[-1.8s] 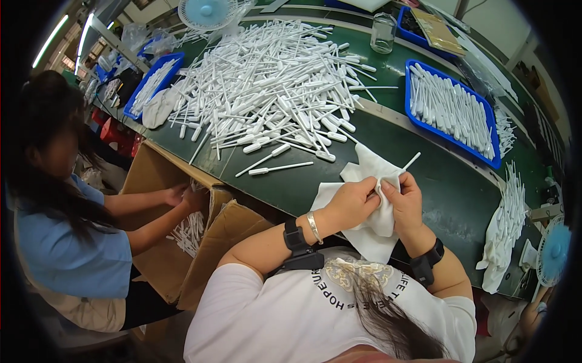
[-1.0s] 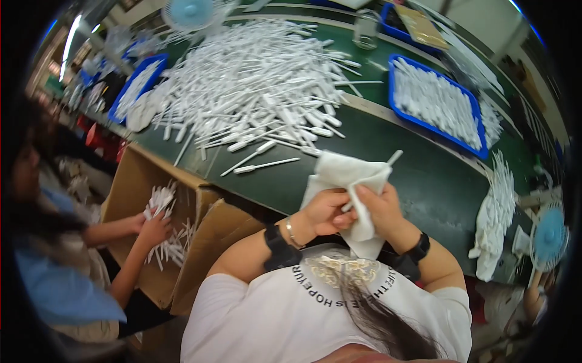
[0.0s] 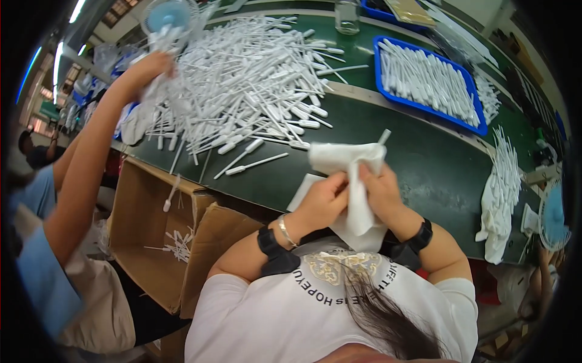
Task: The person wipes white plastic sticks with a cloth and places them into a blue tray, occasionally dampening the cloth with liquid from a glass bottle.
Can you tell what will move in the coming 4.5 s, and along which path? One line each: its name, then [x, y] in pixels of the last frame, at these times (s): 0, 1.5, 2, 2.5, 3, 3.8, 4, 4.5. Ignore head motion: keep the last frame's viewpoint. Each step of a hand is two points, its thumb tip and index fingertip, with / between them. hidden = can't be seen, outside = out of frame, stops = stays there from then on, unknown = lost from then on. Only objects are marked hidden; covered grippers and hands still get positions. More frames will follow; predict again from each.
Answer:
white wiping cloth: [353, 186] [361, 183] [354, 199] [355, 201] [363, 191] [366, 192] [363, 189] [369, 165]
white plastic stick: [366, 162] [377, 142] [324, 143] [343, 163] [444, 105] [439, 91] hidden hidden
left hand: [353, 188]/[353, 187] [350, 172]/[354, 166] [325, 136]/[328, 141] [344, 156]/[344, 155] [441, 104]/[447, 104] [438, 113]/[438, 113] [436, 110]/[437, 110] [376, 24]/[366, 13]
right hand: [361, 163]/[353, 160] [365, 157]/[356, 156] [352, 171]/[346, 166] [356, 165]/[350, 162] [369, 145]/[362, 141] [369, 146]/[363, 134] [368, 145]/[361, 133] [383, 132]/[372, 132]

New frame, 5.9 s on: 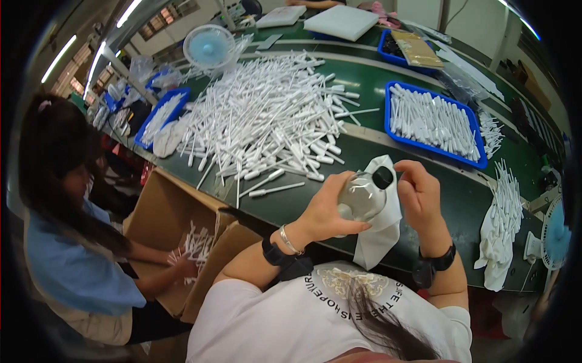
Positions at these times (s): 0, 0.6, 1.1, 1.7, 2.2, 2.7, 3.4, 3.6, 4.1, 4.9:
white wiping cloth: [380, 222] [380, 222] [380, 222] [380, 222] [366, 200] [344, 216] [358, 214] [365, 213] [356, 220] [356, 220]
clear glass bottle: [362, 197] [355, 226] [357, 230] [324, 205] [328, 198] [336, 193] [347, 182] [346, 193] [314, 191] [335, 209]
black bottle cap: [383, 177] [372, 222] [374, 219] [421, 192] [425, 195] [425, 195] [425, 195] [425, 195] [406, 195] [344, 196]
left hand: [364, 223]/[354, 172] [347, 251]/[354, 202] [350, 258]/[363, 208] [323, 237]/[321, 187] [329, 225]/[320, 179] [328, 213]/[323, 176] [340, 196]/[347, 168] [348, 214]/[339, 177] [331, 218]/[310, 172] [339, 236]/[331, 186]
right hand: [399, 183]/[403, 165] [382, 231]/[375, 213] [383, 225]/[370, 220] [422, 195]/[422, 183] [369, 170]/[368, 161] [361, 198]/[359, 176] [373, 191]/[371, 178] [376, 183]/[377, 168] [407, 182]/[409, 172] [359, 207]/[341, 188]

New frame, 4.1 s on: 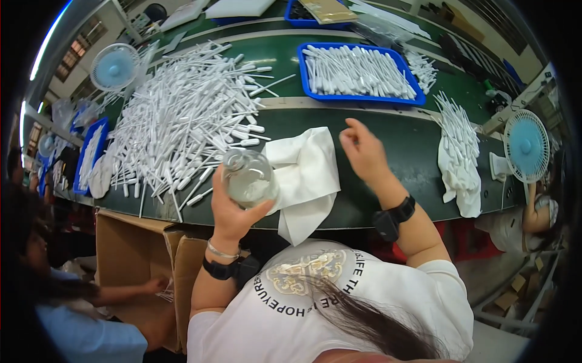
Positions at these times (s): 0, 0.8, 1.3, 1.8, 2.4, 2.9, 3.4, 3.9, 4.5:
white wiping cloth: [303, 180] [303, 180] [303, 180] [303, 180] [302, 177] [303, 170] [302, 169] [301, 172] [323, 175]
clear glass bottle: [249, 179] [278, 189] [270, 173] [284, 176] [253, 44] [255, 44] stops
black bottle cap: [347, 153] [271, 177] [273, 151] [292, 162] [245, 11] hidden hidden hidden hidden
left hand: [274, 201]/[237, 160] [289, 217]/[262, 168] [281, 197]/[247, 153] [291, 202]/[266, 155] [269, 41]/[245, 33] [267, 40]/[243, 36] [256, 21]/[249, 18] [254, 16]/[236, 10] [216, 172]/[213, 169]
right hand: [345, 139]/[345, 128] [296, 182]/[268, 169] [302, 213]/[293, 189] [305, 174]/[289, 152] [331, 157]/[338, 147] [327, 163]/[329, 157] [329, 164]/[330, 157] [324, 167]/[327, 159] [344, 149]/[334, 138]

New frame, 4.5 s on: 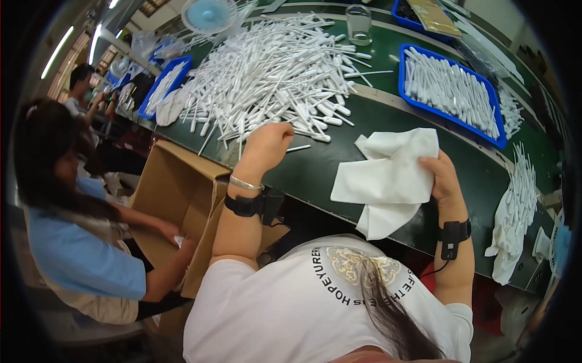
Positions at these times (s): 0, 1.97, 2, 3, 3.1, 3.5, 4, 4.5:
white wiping cloth: [391, 177] [370, 172] [366, 174] [382, 183] [386, 177] [390, 174] [375, 192] [370, 197]
white plastic stick: [280, 151] [366, 140] [373, 138] [390, 166] [382, 170] [372, 149] [386, 154] [354, 141]
left hand: [290, 136]/[288, 133] [349, 170]/[350, 170] [355, 169]/[355, 169] [374, 171]/[377, 180] [369, 171]/[374, 184] [356, 169]/[358, 165] [370, 172]/[372, 165] [360, 129]/[363, 132]
right hand: [419, 160]/[412, 145] [396, 151]/[395, 141] [392, 153]/[391, 144] [386, 160]/[381, 154] [397, 155]/[390, 150] [419, 143]/[407, 139] [382, 162]/[375, 158] [372, 169]/[368, 167]

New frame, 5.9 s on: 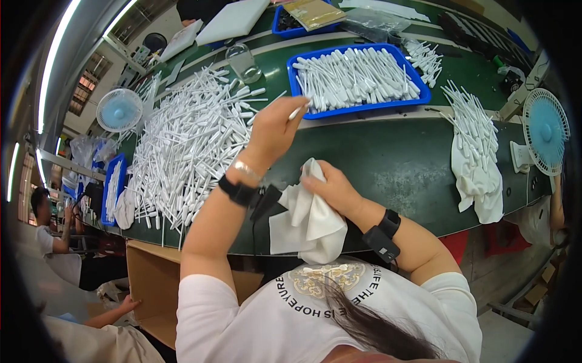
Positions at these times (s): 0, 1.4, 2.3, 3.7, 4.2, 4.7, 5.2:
white wiping cloth: [309, 218] [312, 221] [313, 222] [311, 205] [311, 212] [299, 231] [297, 235]
white plastic stick: hidden [236, 199] [219, 238] [305, 198] [301, 212] [302, 190] [275, 185]
left hand: [304, 115]/[307, 105] [251, 202]/[249, 193] [237, 245]/[240, 240] [299, 221]/[302, 215] [296, 229]/[303, 227] [295, 221]/[285, 192] [279, 193]/[279, 180]
right hand: [306, 178]/[302, 174] [315, 181]/[314, 177] [317, 183]/[317, 177] [312, 174]/[308, 171] [319, 167]/[311, 170] [295, 202]/[290, 198] [294, 208]/[299, 200]

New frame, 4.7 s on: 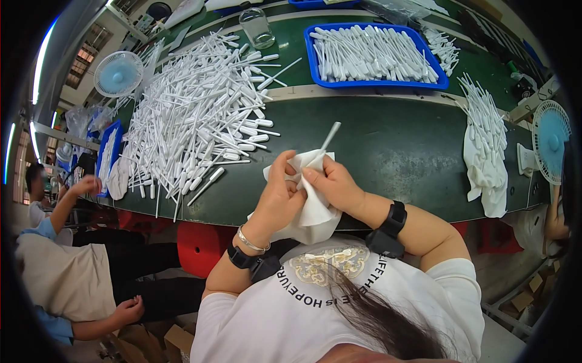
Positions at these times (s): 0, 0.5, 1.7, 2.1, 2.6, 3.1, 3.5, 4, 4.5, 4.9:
white wiping cloth: [309, 201] [307, 205] [327, 189] [318, 197] [321, 191] [320, 193] [321, 190] [323, 195] [320, 197] [308, 192]
white plastic stick: [318, 155] [291, 147] [329, 136] [335, 33] hidden hidden hidden hidden hidden hidden
white plastic stick: [206, 186] [206, 186] [206, 186] [207, 186] [208, 187] [209, 187] [230, 174] [324, 150] [303, 156] [309, 148]
left hand: [305, 190]/[296, 158] [292, 157]/[293, 144] [326, 134]/[329, 135] [341, 28]/[342, 37] [245, 112]/[247, 112] [217, 177]/[211, 171] [207, 168]/[209, 160] [299, 171]/[301, 167] [295, 181]/[299, 182] [302, 176]/[303, 174]
right hand: [307, 169]/[301, 165] [306, 175]/[311, 168] [330, 133]/[319, 141] [313, 152]/[308, 155] [320, 148]/[315, 154] [323, 146]/[318, 154] [330, 144]/[320, 148] [321, 153]/[314, 151] [319, 161]/[317, 155] [318, 159]/[313, 156]

